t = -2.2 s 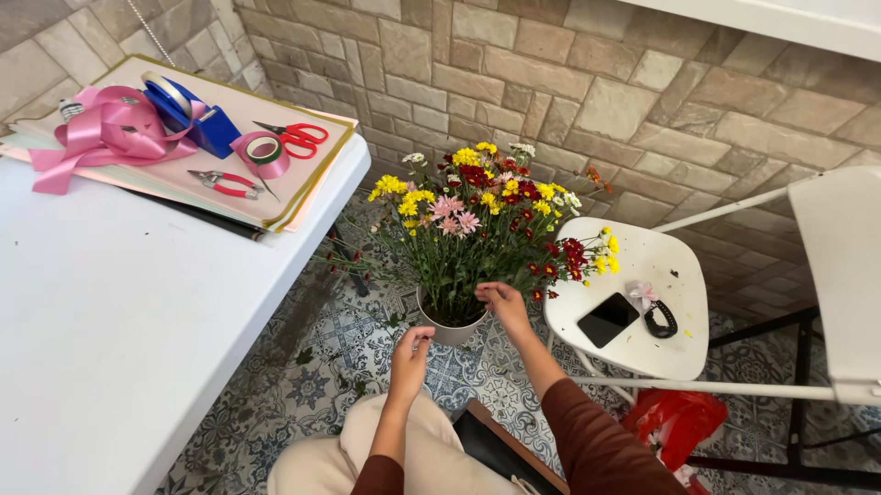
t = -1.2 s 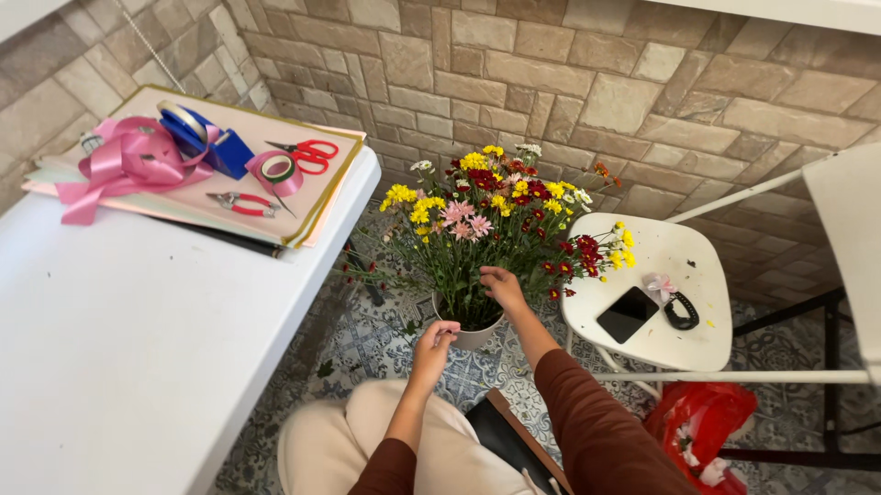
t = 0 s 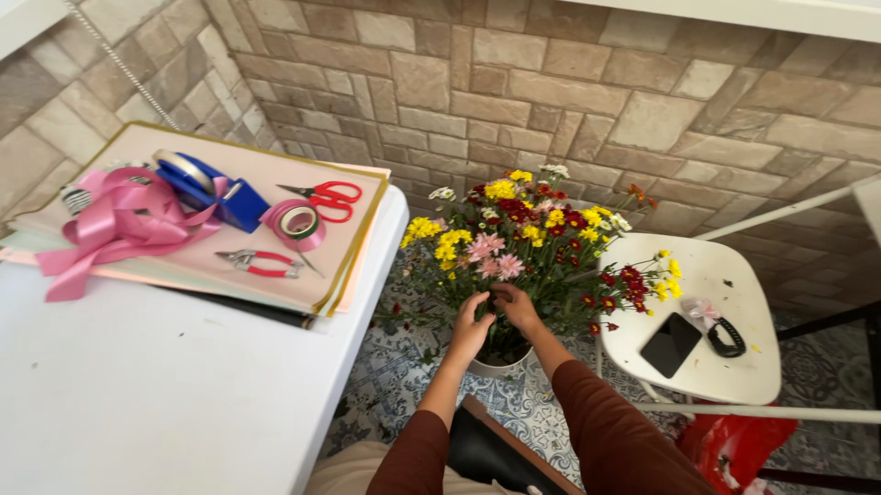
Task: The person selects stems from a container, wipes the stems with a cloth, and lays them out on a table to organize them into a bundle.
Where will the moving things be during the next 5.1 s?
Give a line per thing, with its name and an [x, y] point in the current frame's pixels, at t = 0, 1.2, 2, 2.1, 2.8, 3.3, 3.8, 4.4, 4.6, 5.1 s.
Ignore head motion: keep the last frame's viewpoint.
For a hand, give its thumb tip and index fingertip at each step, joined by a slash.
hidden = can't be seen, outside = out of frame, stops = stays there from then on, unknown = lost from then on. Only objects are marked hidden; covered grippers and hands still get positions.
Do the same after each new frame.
pink flower stem: [493, 267] [508, 274] [505, 257] [513, 246] [540, 235] [537, 248] [539, 247] [520, 247] [520, 238] [517, 236]
left hand: [494, 315]/[489, 294] [498, 315]/[507, 296] [491, 281]/[490, 273] [495, 278]/[487, 261] [510, 298]/[503, 272] [500, 303]/[495, 277] [499, 308]/[495, 280] [520, 289]/[521, 272] [516, 275]/[525, 266] [519, 270]/[527, 263]
right hand: [495, 300]/[491, 283] [502, 309]/[504, 289] [505, 276]/[502, 273] [511, 265]/[509, 258] [533, 256]/[533, 248] [526, 265]/[528, 249] [530, 271]/[533, 257] [554, 276]/[547, 257] [571, 286]/[575, 272] [522, 311]/[520, 285]

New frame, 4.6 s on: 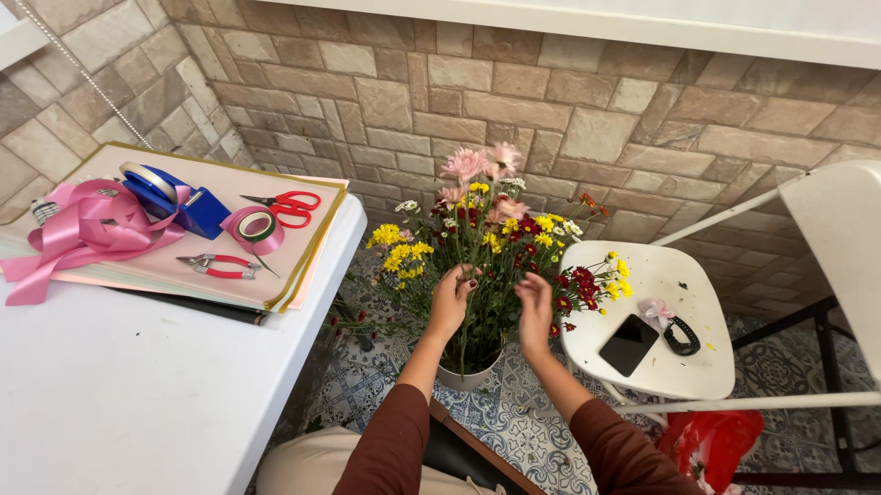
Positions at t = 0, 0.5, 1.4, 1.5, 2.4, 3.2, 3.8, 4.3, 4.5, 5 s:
pink flower stem: [472, 242] [469, 240] [462, 230] [451, 222] [176, 328] outside outside outside outside [10, 327]
black and white checked cloth: [45, 210] [45, 210] [45, 210] [45, 210] hidden hidden hidden [85, 217] [64, 229] [42, 80]
loose pink satin ribbon: [94, 227] [94, 227] [94, 227] [94, 227] [94, 227] [126, 225] [93, 255] [100, 250] stops
left hand: [472, 279]/[480, 270] [473, 274]/[481, 266] [464, 266]/[461, 259] [444, 264]/[429, 246] [229, 367]/[229, 344] [72, 373]/[87, 349] [70, 382]/[79, 356] [70, 384]/[80, 355] [75, 382]/[83, 356] [91, 370]/[99, 340]
right hand: [523, 288]/[528, 275] [479, 313]/[478, 289] [468, 300]/[463, 304] [454, 297]/[448, 298] [187, 251]/[175, 250] [75, 244]/[72, 243] [52, 232]/[64, 231] [109, 244]/[43, 235] [54, 241]/[75, 234] [54, 61]/[35, 57]

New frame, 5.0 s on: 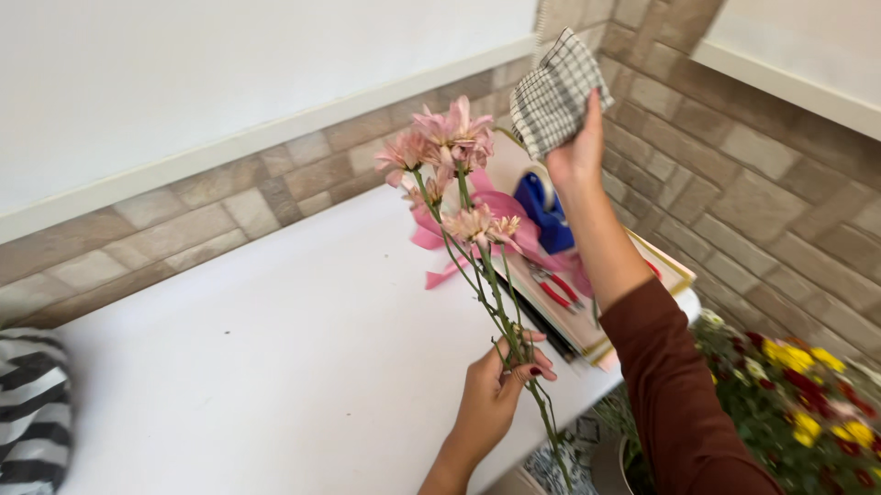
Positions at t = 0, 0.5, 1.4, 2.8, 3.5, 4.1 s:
pink flower stem: [496, 292] [784, 374] outside outside outside outside
black and white checked cloth: [556, 94] [785, 381] outside outside outside [659, 415]
left hand: [527, 360]/[539, 339] [735, 401]/[764, 396] outside outside outside [486, 468]/[492, 453]
right hand: [592, 91]/[572, 79] [805, 389]/[806, 373] outside/[787, 481] outside/[726, 489] outside/[699, 483] [692, 391]/[687, 389]

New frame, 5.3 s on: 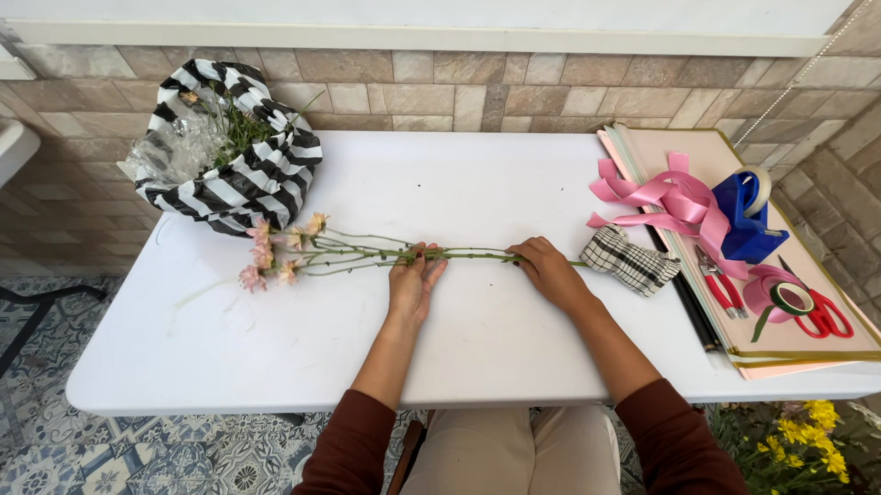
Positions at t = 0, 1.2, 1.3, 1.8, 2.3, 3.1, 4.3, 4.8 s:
pink flower stem: [392, 254] [609, 303] stops
left hand: [421, 253]/[424, 245] [467, 285]/[464, 252] [471, 283]/[475, 262] outside outside outside outside outside
right hand: [520, 264]/[509, 251] [539, 267]/[530, 256] [572, 270]/[563, 256] outside outside outside outside outside

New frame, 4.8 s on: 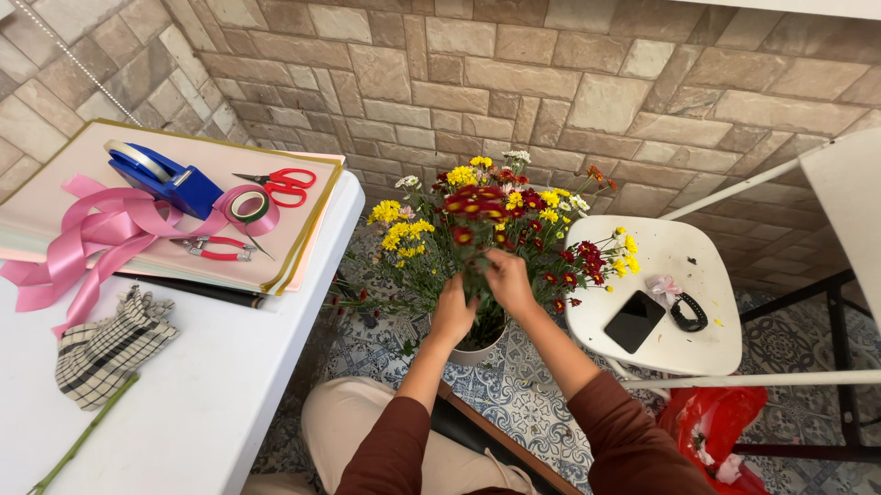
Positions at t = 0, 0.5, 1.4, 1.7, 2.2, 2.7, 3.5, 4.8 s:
dark red flower stem with leaves: [478, 247] [467, 249] [465, 255] [363, 252] [125, 422] outside [57, 453] [148, 311]
black and white checked cloth: [113, 349] [113, 349] [113, 349] [113, 349] [113, 349] [99, 357] [321, 203] [410, 254]
left hand: [474, 295]/[463, 273] [459, 279]/[457, 266] [463, 277]/[459, 264] [395, 265]/[385, 254] [238, 375]/[230, 356] [171, 423]/[169, 411] [170, 395]/[172, 382] [220, 285]/[227, 278]
right hand: [482, 263]/[475, 250] [548, 248]/[555, 232] [471, 312]/[469, 294] [450, 295]/[444, 284] [339, 342]/[325, 338] [145, 365]/[84, 337] [307, 197]/[302, 195] [395, 265]/[390, 244]

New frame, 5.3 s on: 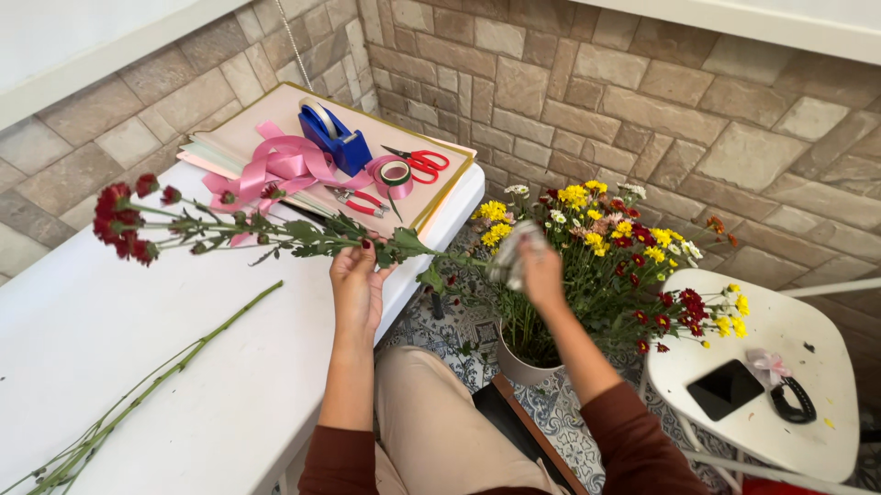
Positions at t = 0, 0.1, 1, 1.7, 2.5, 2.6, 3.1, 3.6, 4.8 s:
dark red flower stem with leaves: [319, 239] [310, 240] [294, 256] [281, 270] [131, 357] [124, 375] [92, 441] outside [67, 455]
black and white checked cloth: [513, 254] [565, 232] [580, 256] [537, 236] [449, 165] [375, 185] [279, 221] [262, 231] [262, 231]
left hand: [368, 242]/[369, 235] [358, 243]/[358, 234] [333, 254]/[337, 251] [322, 263]/[327, 257] [180, 336]/[183, 327] [174, 356]/[178, 347] [138, 410]/[138, 399] outside outside
right hand: [516, 245]/[510, 256] [578, 213]/[570, 218] [624, 261]/[606, 268] [579, 222]/[546, 213] [442, 147]/[448, 136] [362, 185]/[361, 157] [233, 281]/[222, 252] [182, 309]/[164, 304] [211, 331]/[199, 335]

